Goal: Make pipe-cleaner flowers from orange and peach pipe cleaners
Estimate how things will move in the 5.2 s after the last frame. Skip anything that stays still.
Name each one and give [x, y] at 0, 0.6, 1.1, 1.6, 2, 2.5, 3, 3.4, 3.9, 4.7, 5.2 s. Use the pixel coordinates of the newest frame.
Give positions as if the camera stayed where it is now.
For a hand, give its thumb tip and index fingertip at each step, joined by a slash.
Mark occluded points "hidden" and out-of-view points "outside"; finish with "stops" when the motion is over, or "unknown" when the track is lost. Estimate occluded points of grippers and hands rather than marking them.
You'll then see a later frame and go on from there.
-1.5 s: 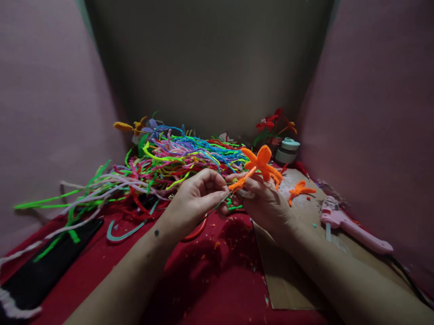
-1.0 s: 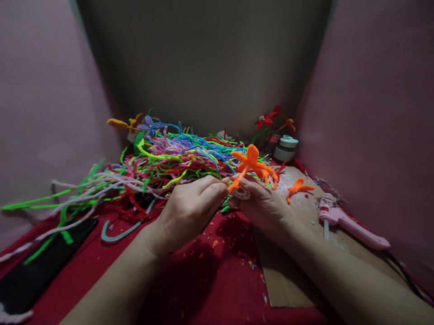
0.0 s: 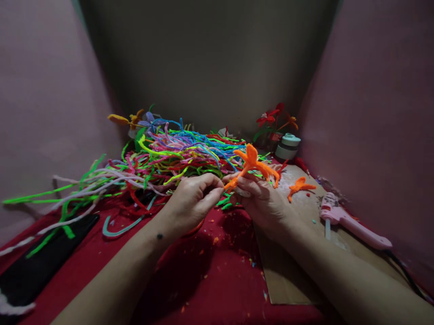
left hand: [222, 191]/[221, 198] [224, 188]/[223, 199] [231, 191]/[235, 185] [227, 191]/[233, 196] [232, 187]/[232, 198] [232, 189]/[234, 197] [228, 194]/[228, 200] [227, 189]/[227, 199] [237, 185]/[235, 195] [236, 189]/[228, 204] [225, 192]/[224, 199]

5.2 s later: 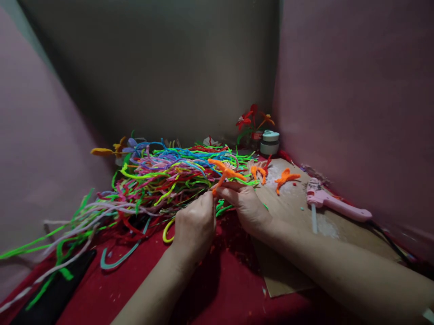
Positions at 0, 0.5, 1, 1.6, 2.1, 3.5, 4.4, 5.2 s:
left hand: [212, 201]/[213, 207] [211, 198]/[213, 206] [218, 194]/[217, 205] [212, 196]/[217, 205] [215, 195]/[220, 207] [217, 191]/[217, 202] [223, 201]/[222, 206] [212, 203]/[213, 203]

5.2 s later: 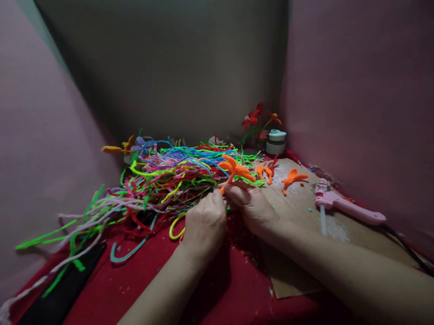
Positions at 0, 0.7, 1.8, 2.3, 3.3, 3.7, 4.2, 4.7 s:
left hand: [219, 201]/[219, 201] [220, 196]/[223, 202] [224, 194]/[228, 205] [222, 200]/[220, 205] [224, 195]/[224, 206] [222, 192]/[222, 202] [225, 200]/[222, 206] [220, 199]/[221, 207]

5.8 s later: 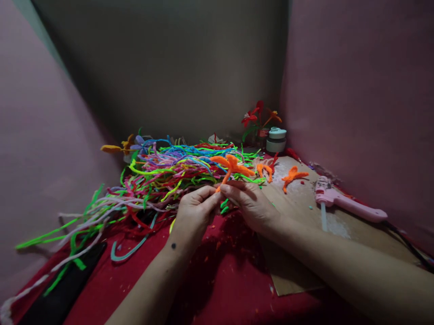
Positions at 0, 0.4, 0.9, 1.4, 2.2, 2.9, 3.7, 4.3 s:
left hand: [227, 192]/[220, 205] [224, 190]/[221, 199] [220, 192]/[222, 201] [225, 192]/[225, 204] [223, 193]/[221, 203] [221, 195]/[224, 204] [221, 199]/[224, 207] [226, 190]/[221, 201]

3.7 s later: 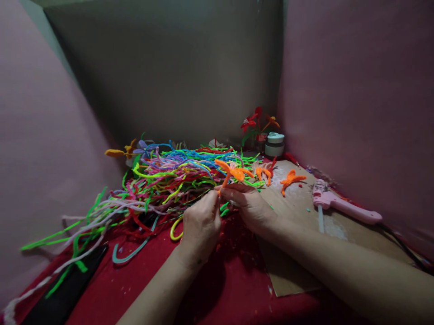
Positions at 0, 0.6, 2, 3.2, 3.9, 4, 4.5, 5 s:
orange pipe-cleaner flower with stem: [230, 172] [226, 168] [230, 173] [226, 164] [230, 168] stops
left hand: [221, 201]/[224, 209] [225, 192]/[221, 203] [223, 193]/[225, 204] [224, 191]/[225, 198] [220, 196]/[221, 206] [223, 194]/[224, 204] [221, 196]/[224, 203] [225, 190]/[223, 200]

